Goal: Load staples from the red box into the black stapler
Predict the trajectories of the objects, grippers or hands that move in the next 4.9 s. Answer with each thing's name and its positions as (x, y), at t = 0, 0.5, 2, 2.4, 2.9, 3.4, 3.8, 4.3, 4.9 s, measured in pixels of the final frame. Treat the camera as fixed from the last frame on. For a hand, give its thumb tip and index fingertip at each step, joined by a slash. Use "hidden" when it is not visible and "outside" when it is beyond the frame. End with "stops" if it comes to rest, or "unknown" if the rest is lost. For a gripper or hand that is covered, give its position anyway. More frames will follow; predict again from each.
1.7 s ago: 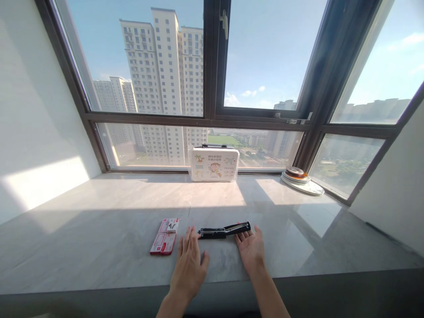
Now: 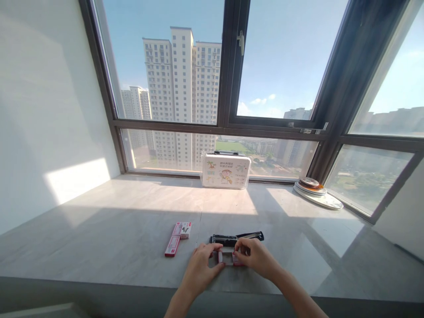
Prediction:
black stapler: (237, 238) (237, 238) (231, 236) (232, 236) (237, 238) (221, 237) (249, 244) (250, 255) (233, 247)
flat red staple box: (232, 258) (233, 258) (229, 257) (229, 257) (229, 257) (229, 257) (233, 258) (211, 258) (224, 256)
silver strip of staples: hidden (239, 254) (219, 237) (219, 238) hidden hidden hidden hidden hidden
left hand: (220, 263)/(222, 245) (222, 254)/(222, 251) (219, 245)/(215, 239) stops
right hand: (236, 252)/(235, 253) (244, 266)/(241, 253) (224, 244)/(227, 243) (225, 242)/(225, 239) unknown

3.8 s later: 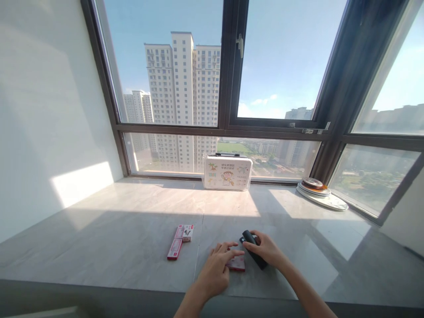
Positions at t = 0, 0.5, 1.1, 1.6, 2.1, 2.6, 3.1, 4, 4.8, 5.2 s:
black stapler: (253, 248) (254, 260) (236, 252) stops
flat red staple box: (237, 262) (214, 263) (228, 261) (228, 269) (228, 269) (228, 269) (228, 269) hidden hidden hidden
flat red staple box: (174, 249) (174, 249) (174, 249) (190, 265) (227, 257) (226, 258) (226, 258) hidden hidden hidden
flat red staple box: (180, 231) (180, 231) (180, 231) (180, 231) (180, 231) (180, 233) (197, 265) (227, 254) stops
left hand: (224, 271)/(242, 257) (224, 281)/(221, 248) (231, 269)/(229, 244) (182, 277)/(193, 263) (231, 273)/(229, 246) (178, 234)/(181, 226) (200, 274)/(197, 252) (236, 275)/(230, 238) (222, 241)/(216, 260) (189, 225)/(185, 239)
right hand: (245, 242)/(248, 241) (254, 249)/(249, 250) (242, 242)/(239, 239) (238, 248)/(238, 245) (237, 249)/(237, 245) (237, 248)/(237, 245) (236, 248)/(236, 246) (237, 247)/(236, 247) (240, 246)/(238, 242) (235, 270)/(241, 246)

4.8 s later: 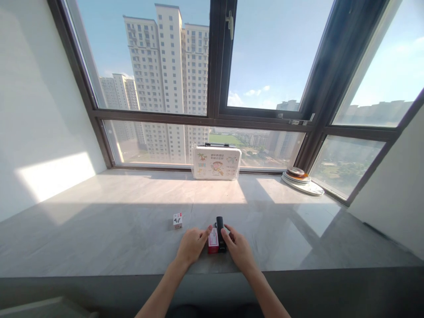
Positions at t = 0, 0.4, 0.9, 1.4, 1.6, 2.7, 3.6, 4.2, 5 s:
black stapler: (221, 234) (221, 233) (220, 233) (220, 231) (232, 229) (273, 221) stops
flat red staple box: (213, 238) (213, 238) (212, 236) (213, 236) (224, 233) (269, 224) stops
small white printed box: (178, 220) (179, 220) (208, 223) (211, 222) (221, 220) (260, 214) stops
left hand: (209, 226)/(203, 244) (177, 214)/(173, 226) (207, 218)/(202, 231) (210, 219)/(205, 232) (220, 218)/(217, 230) (218, 208)/(217, 211) unknown
right hand: (225, 230)/(225, 227) (220, 251)/(227, 230) (215, 255)/(217, 236) (217, 252)/(219, 240) (230, 248)/(231, 239) (283, 245)/(288, 243) (225, 231)/(227, 218) stops

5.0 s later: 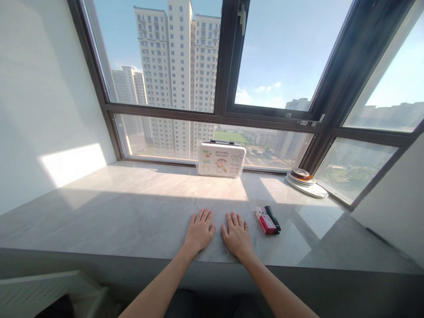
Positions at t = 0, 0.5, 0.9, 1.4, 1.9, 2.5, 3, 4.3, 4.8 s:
black stapler: (272, 219) (272, 219) (272, 219) (272, 219) (272, 219) (272, 219) (272, 219) (231, 228) (231, 228)
flat red staple box: hidden hidden hidden hidden hidden hidden hidden (196, 219) (187, 221)
flat red staple box: (268, 222) (268, 222) (268, 222) (268, 222) (268, 222) (268, 222) (268, 222) (195, 216) (187, 217)
left hand: (214, 225)/(214, 213) (215, 228)/(214, 214) (216, 229)/(215, 215) (218, 233)/(215, 216) (218, 235)/(215, 218) (219, 240)/(216, 222) (218, 238)/(216, 221) (199, 215)/(196, 211) (188, 220)/(185, 215)
right hand: (224, 227)/(228, 214) (225, 227)/(229, 216) (226, 229)/(228, 217) (222, 230)/(228, 216) (224, 231)/(228, 217) (224, 234)/(228, 219) (273, 217)/(273, 213) (233, 223)/(231, 225) (233, 223)/(231, 224)

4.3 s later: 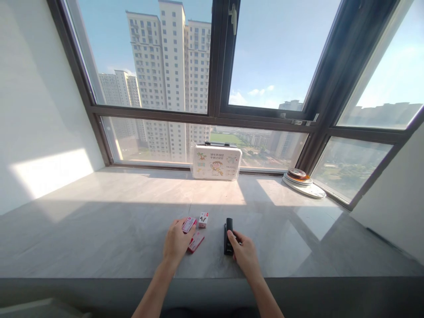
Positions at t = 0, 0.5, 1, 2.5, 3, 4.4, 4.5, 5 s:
black stapler: (229, 236) (228, 236) (227, 236) (221, 231) stops
flat red staple box: (196, 241) (196, 241) (196, 241) (204, 246) (212, 245) stops
flat red staple box: (189, 230) (179, 232) (183, 229) (172, 234) stops
flat red staple box: (189, 224) (179, 226) (178, 215) stops
left hand: (193, 224)/(190, 219) (180, 230)/(177, 225) (184, 226)/(184, 218) (199, 255)/(200, 245) (199, 254)/(198, 244) (191, 241)/(190, 248) (195, 240)/(194, 251) (204, 241)/(205, 238)

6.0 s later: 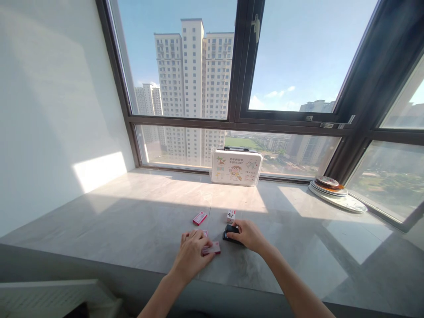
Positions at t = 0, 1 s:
left hand: (215, 253)/(213, 248) (203, 233)/(203, 213)

